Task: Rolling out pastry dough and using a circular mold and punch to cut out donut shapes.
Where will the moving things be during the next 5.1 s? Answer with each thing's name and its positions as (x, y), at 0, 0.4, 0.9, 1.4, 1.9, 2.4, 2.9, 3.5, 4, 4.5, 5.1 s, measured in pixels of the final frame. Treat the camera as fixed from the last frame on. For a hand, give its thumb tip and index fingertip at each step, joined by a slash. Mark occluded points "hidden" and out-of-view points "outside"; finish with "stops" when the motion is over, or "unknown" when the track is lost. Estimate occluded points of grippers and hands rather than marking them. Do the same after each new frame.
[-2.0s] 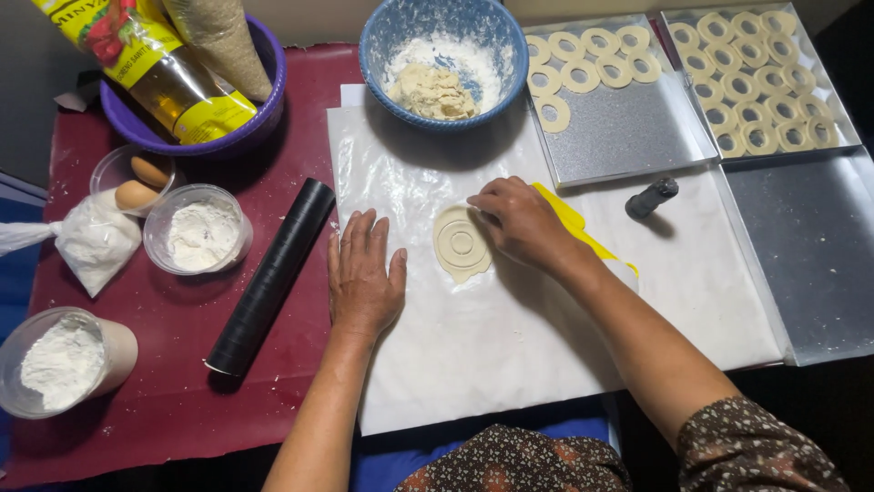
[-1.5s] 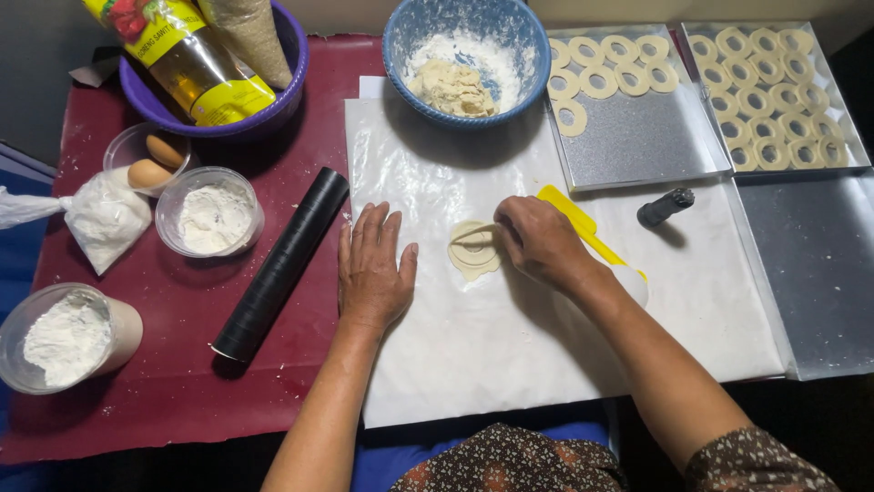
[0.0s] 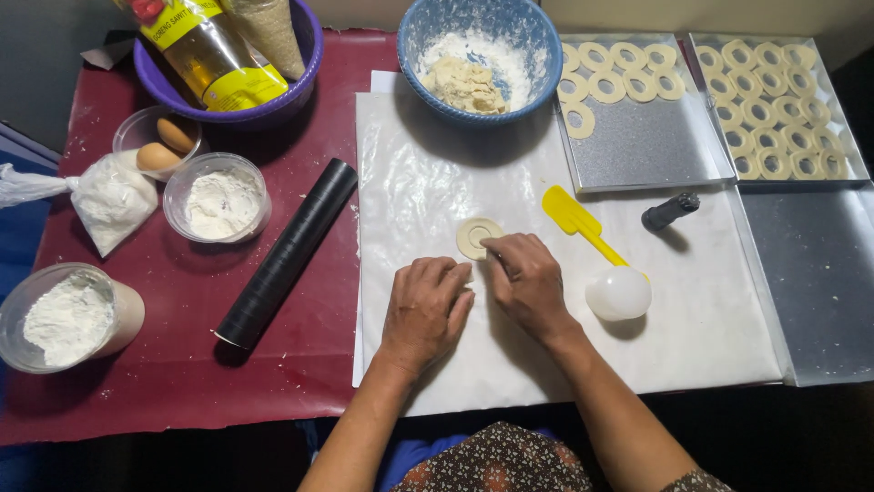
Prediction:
yellow plastic spatula: (591, 235) (591, 235) (591, 235) (591, 235) (595, 234) (598, 226) (602, 295) (574, 269) (560, 273) (570, 296) (543, 296)
strip of dough trimming: (464, 284) (457, 288) (448, 280) (440, 271) (431, 263) hidden hidden hidden hidden hidden hidden
left hand: (469, 298)/(467, 268) (451, 287)/(455, 265) (466, 296)/(460, 274) (462, 292)/(454, 294) (414, 265)/(435, 242) (441, 259)/(437, 236) stops
right hand: (487, 259)/(481, 248) (485, 243)/(484, 236) (481, 239)/(482, 232) (526, 262)/(527, 257) (593, 247)/(610, 241) (606, 232)/(609, 227) (608, 302)/(609, 291) (573, 276)/(578, 250) (561, 285)/(562, 256) (581, 315)/(575, 283) (559, 308)/(546, 283)

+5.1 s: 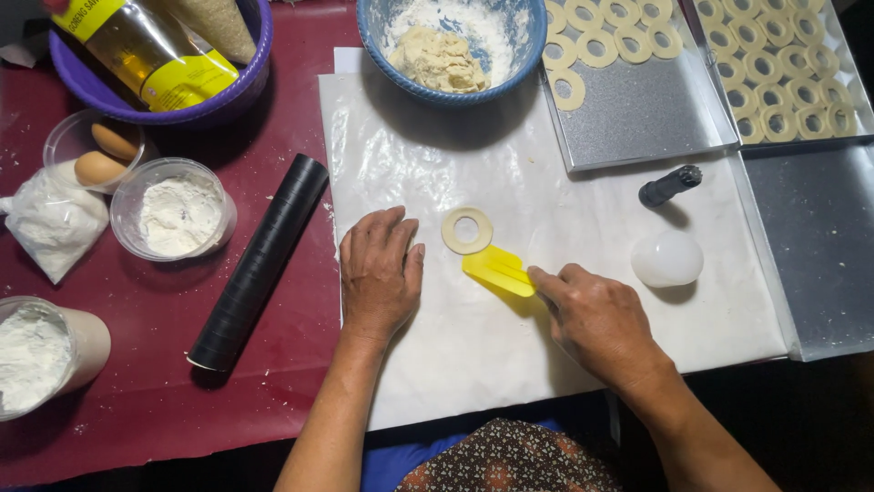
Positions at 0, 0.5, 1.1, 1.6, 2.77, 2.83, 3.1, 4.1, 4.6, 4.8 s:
yellow plastic spatula: (531, 287) (537, 236) (545, 271) (517, 252) (571, 212) (595, 199) (678, 115) (666, 100) (676, 105) (673, 94)
flat dough ring: (467, 231) (467, 231) (467, 231) (464, 228) (516, 180) (538, 167) (621, 91) (613, 77) (630, 74) (624, 73)
right hand: (548, 299)/(534, 272) (550, 243)/(535, 224) (560, 278)/(543, 260) (532, 263)/(514, 241) (578, 226)/(569, 199) (602, 214)/(593, 185) (688, 127)/(677, 104) (675, 111)/(666, 95) (682, 118)/(682, 100) (679, 113)/(671, 91)

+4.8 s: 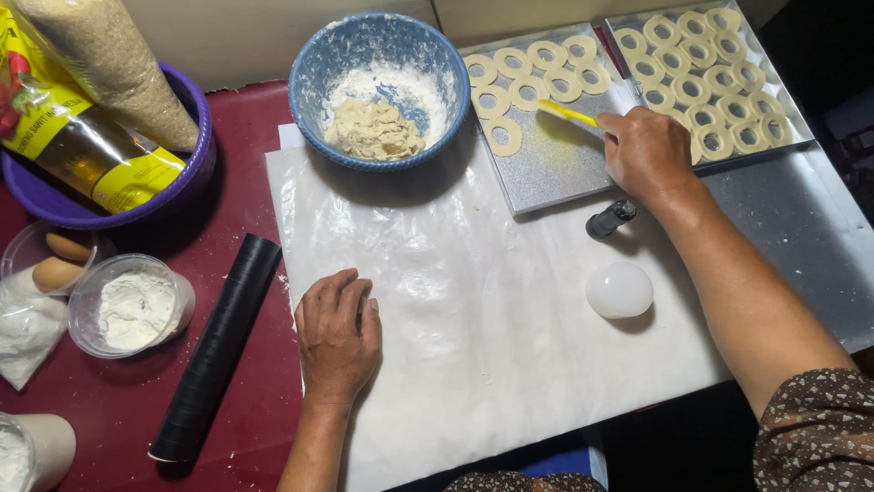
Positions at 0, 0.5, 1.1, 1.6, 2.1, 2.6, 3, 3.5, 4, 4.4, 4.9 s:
yellow plastic spatula: (598, 124) (610, 123) (611, 117) (623, 152) (636, 135) (532, 263) (517, 269) (490, 261) stops
flat dough ring: (553, 109) (536, 131) stops
left hand: (370, 306)/(367, 287) (369, 305)/(366, 287) (369, 306)/(366, 288) (371, 306)/(368, 287) (375, 310)/(367, 288) (365, 297)/(361, 308) (357, 292)/(367, 333) (385, 254)/(411, 248) (380, 186)/(349, 104) (372, 177)/(364, 111) (372, 173)/(364, 115)
right hand: (608, 140)/(598, 121) (616, 142)/(612, 123) (616, 136)/(612, 117) (646, 162)/(632, 149) (658, 151)/(643, 140) (546, 282)/(539, 264) (523, 292)/(520, 268) (411, 296)/(401, 280) (385, 133)/(395, 121) (383, 149)/(402, 128) (386, 133)/(399, 128)

